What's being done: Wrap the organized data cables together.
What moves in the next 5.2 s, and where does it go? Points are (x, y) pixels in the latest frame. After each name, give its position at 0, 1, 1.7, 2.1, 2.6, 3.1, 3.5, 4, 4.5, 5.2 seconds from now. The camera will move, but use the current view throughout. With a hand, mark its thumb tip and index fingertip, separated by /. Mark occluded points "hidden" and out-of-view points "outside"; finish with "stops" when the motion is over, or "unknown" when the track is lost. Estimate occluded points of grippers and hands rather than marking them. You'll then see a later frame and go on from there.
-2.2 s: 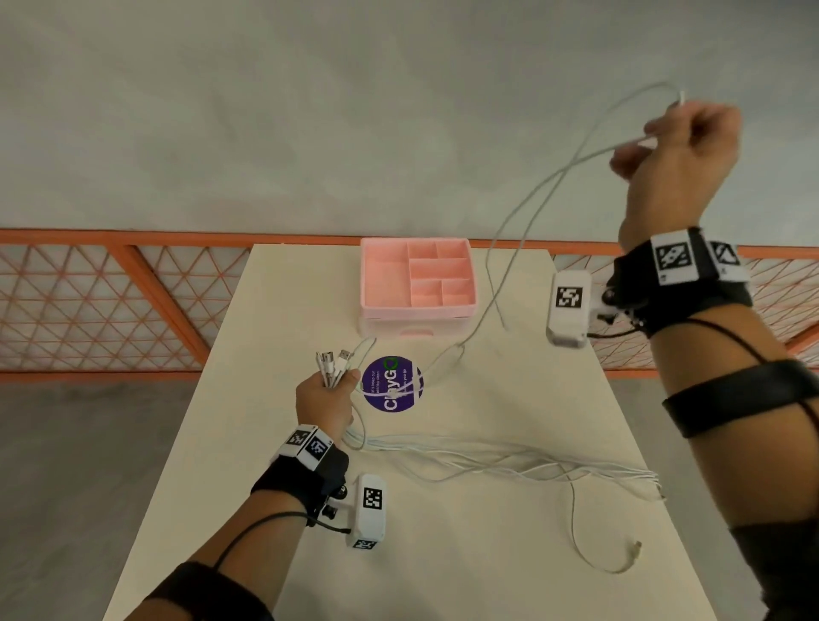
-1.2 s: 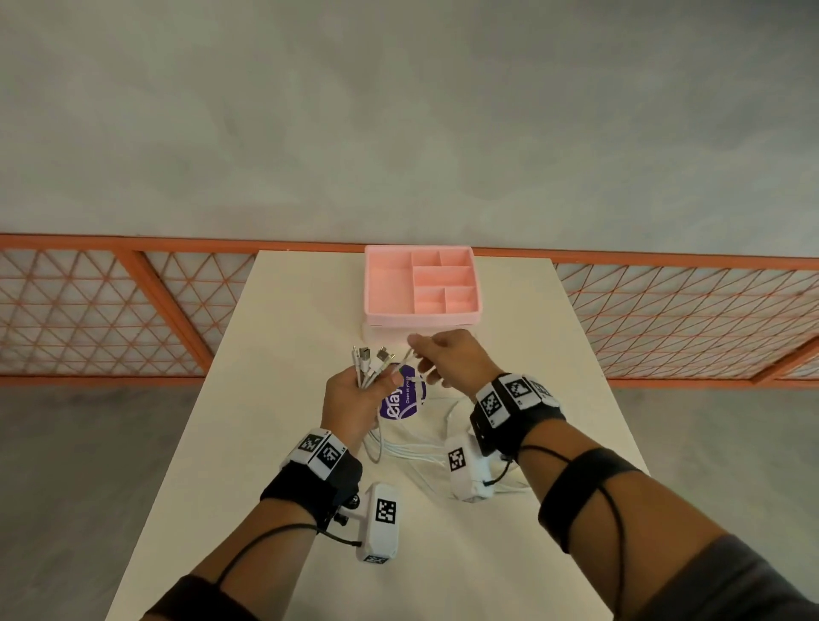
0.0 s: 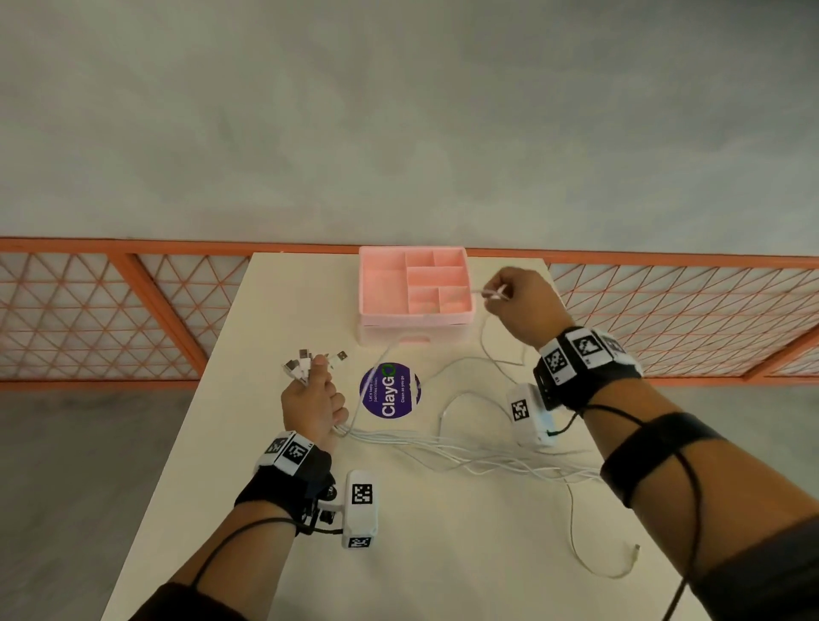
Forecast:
bundle of white data cables: (448, 449) (450, 453) (459, 458) (441, 457) (417, 451) (374, 441) (378, 427) (418, 401) (435, 436) (424, 447)
left hand: (320, 355)/(327, 382) (322, 365)/(328, 382) (341, 358)/(342, 377) (337, 366)/(342, 382) (344, 375)/(351, 380) (353, 375)/(363, 372) (349, 345)/(365, 360) (305, 313)/(317, 329) (318, 330)/(326, 348) (321, 331)/(332, 348)
right hand: (488, 296)/(488, 298) (618, 203)/(605, 164) (640, 471)/(657, 466) (523, 434)/(529, 426) (437, 376)/(439, 379) (359, 340)/(347, 346) (327, 351)/(334, 338) (434, 419)/(449, 430) (488, 426)/(508, 438) (469, 459)/(473, 469)

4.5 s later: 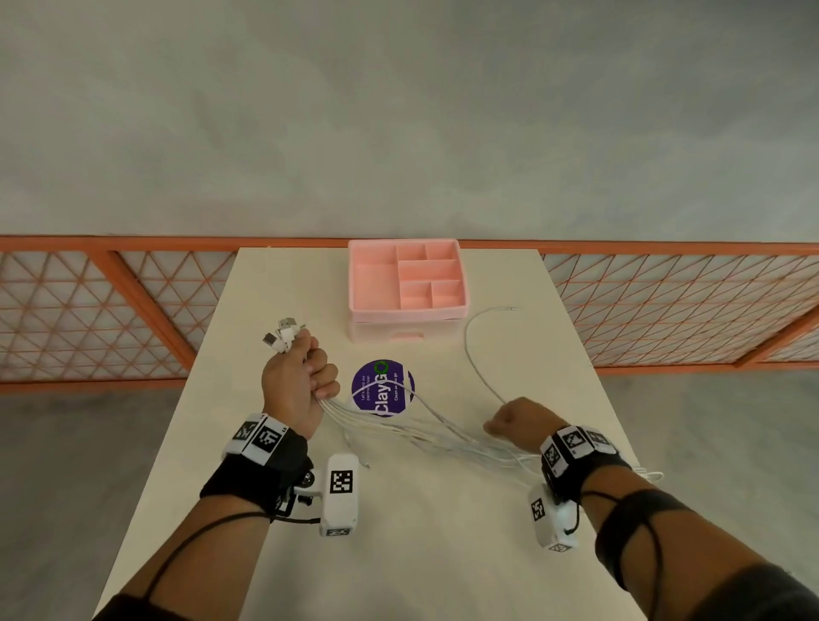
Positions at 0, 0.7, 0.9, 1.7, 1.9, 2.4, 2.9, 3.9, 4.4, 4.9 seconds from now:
bundle of white data cables: (429, 437) (418, 448) (425, 451) (420, 461) (422, 468) (408, 449) (410, 436) (418, 454) (416, 443) (408, 447)
left hand: (305, 330)/(314, 349) (308, 331)/(320, 349) (319, 336)/(326, 354) (366, 373)/(370, 378) (379, 381)/(382, 384) (329, 369)/(340, 373) (339, 360)/(349, 365) (361, 353)/(377, 362) (391, 363)/(398, 383) (379, 355)/(381, 388)
right hand: (483, 424)/(504, 435) (465, 458)/(469, 468) (479, 395)/(478, 404) (409, 430)/(416, 435) (403, 430)/(413, 433) (377, 420)/(386, 425) (450, 490)/(457, 484) (381, 415)/(381, 419) (403, 354)/(390, 373) (380, 374)/(376, 400)

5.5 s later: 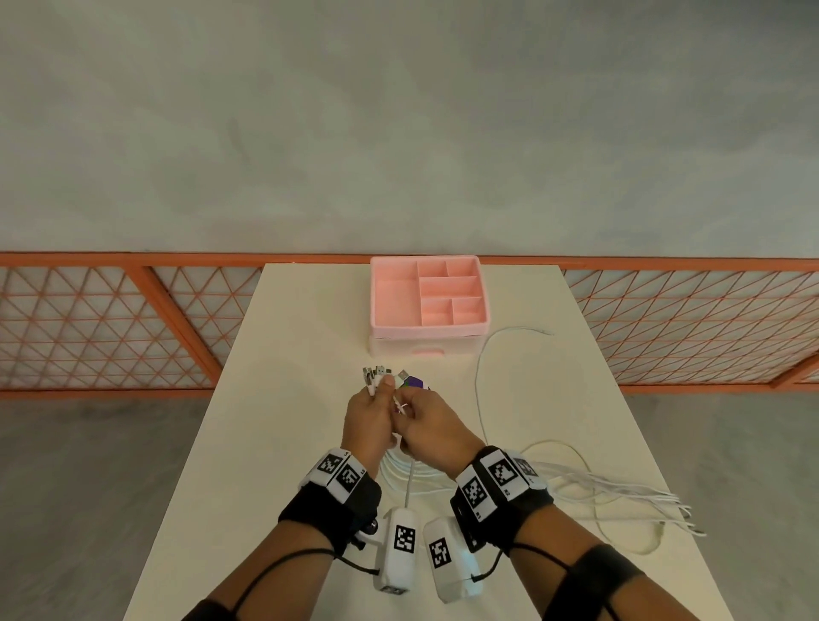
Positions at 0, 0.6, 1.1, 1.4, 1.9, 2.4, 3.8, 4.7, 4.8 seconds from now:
bundle of white data cables: (425, 475) (459, 429) (485, 454) (477, 451) (455, 436) (475, 427) (410, 489) (395, 454) (393, 440)
left hand: (388, 376)/(400, 405) (298, 345)/(311, 357) (313, 348)/(329, 368) (335, 343)/(349, 362) (288, 330)/(304, 349) (296, 349)/(308, 368) (395, 409)/(405, 418) (391, 360)/(380, 393) (385, 357)/(381, 384)
right hand: (391, 407)/(390, 423) (523, 437)/(536, 459) (706, 422)/(706, 430) (542, 428)/(537, 398) (465, 452)/(485, 467) (648, 453)/(664, 472) (362, 392)/(363, 386) (379, 440)/(380, 445) (384, 451)/(394, 473)

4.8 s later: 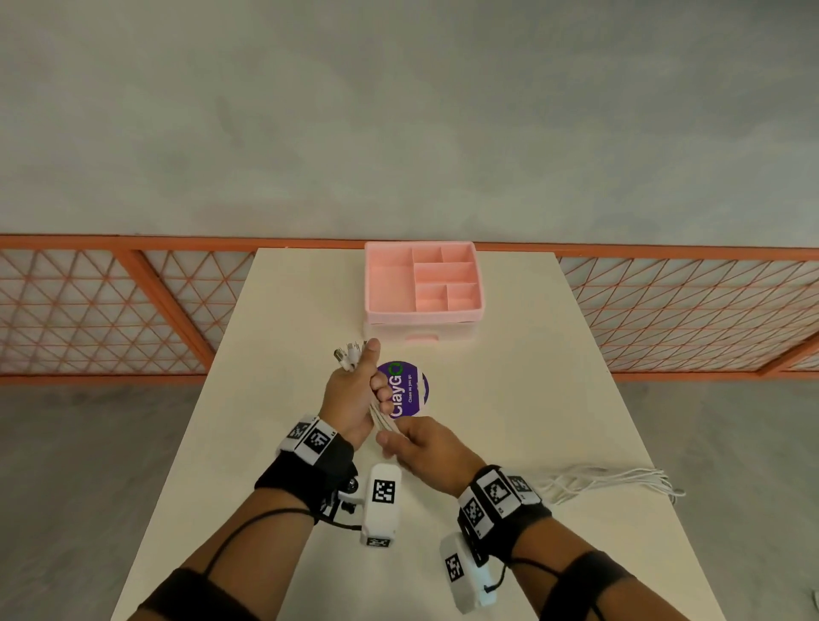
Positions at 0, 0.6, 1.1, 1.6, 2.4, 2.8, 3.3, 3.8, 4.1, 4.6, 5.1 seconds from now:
bundle of white data cables: (386, 424) (415, 418) (436, 397) (444, 378) (433, 347) (427, 376) (445, 347) (423, 384) (403, 369) (390, 430) (438, 383)
left hand: (379, 342)/(375, 369) (368, 349)/(368, 355) (357, 364)/(359, 376) (462, 410)/(427, 420) (413, 342)/(415, 378) (425, 370)/(447, 399) (465, 335)/(436, 384) (384, 276)/(404, 337) (364, 264)/(382, 314) (387, 328)/(390, 368) (441, 348)/(438, 389)
right hand: (377, 435)/(388, 456) (401, 427)/(429, 428) (457, 401)/(479, 419) (454, 387)/(483, 392) (439, 353)/(447, 313) (423, 349)/(455, 365) (429, 321)/(464, 348) (428, 392)/(438, 395) (373, 405)/(389, 428) (386, 461)/(416, 474) (467, 378)/(446, 372)

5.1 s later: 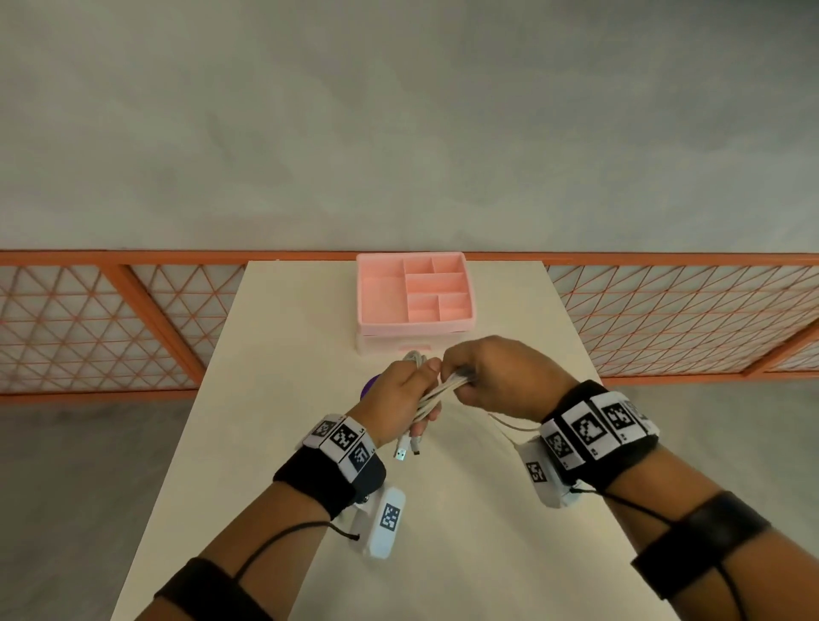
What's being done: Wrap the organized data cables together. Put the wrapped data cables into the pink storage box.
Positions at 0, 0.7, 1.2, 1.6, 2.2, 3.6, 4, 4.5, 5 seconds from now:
bundle of white data cables: (433, 394) (447, 385) (446, 379) (448, 364) (425, 354) (401, 352) (425, 383) (444, 386) (448, 381)
left hand: (434, 360)/(432, 400) (467, 370)/(438, 396) (438, 344)/(422, 378) (421, 312)/(419, 352) (390, 306)/(394, 345) (432, 369)/(409, 352) (465, 434)/(431, 387) (465, 386)/(462, 400) (434, 343)/(435, 377)
right hand: (461, 389)/(440, 383) (465, 385)/(441, 384) (453, 355)/(469, 366) (446, 374)/(446, 378) (438, 377)/(466, 404) (415, 444)/(417, 449) (451, 420)/(452, 415) (466, 373)/(469, 366) (434, 385)/(433, 362)

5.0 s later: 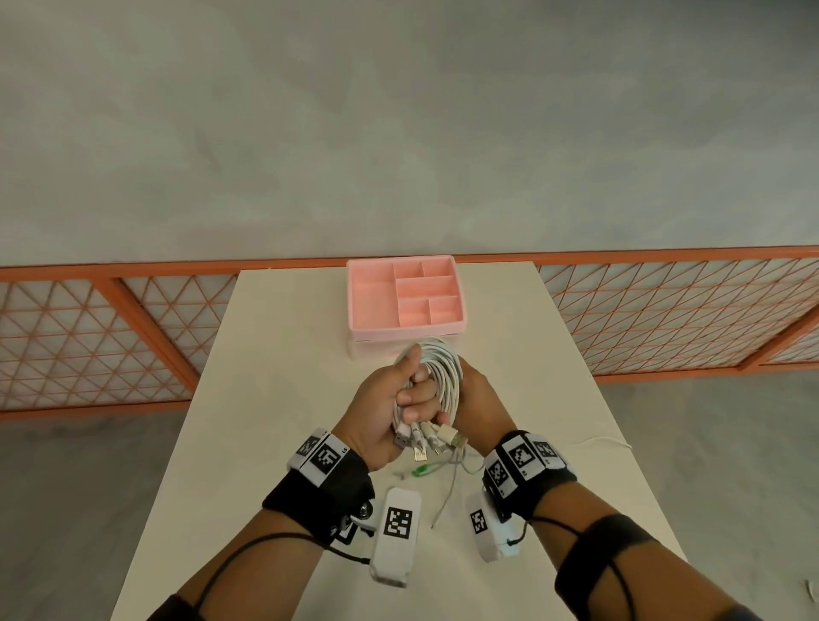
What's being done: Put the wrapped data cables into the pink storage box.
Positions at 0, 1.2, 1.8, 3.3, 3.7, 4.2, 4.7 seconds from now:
bundle of white data cables: (435, 384) (400, 353) (396, 347) (410, 372) (400, 376) (389, 374) (388, 381)
left hand: (419, 347)/(420, 381) (364, 315)/(389, 339) (358, 311)/(380, 331) (418, 434)/(412, 382) (411, 413)/(406, 380) (391, 393)/(376, 368) (391, 407)/(374, 381)
right hand: (423, 389)/(421, 366) (396, 407)/(396, 384) (415, 398)/(411, 403) (426, 442)/(411, 442) (435, 452)/(401, 427) (439, 375)/(457, 368) (442, 372)/(446, 393)

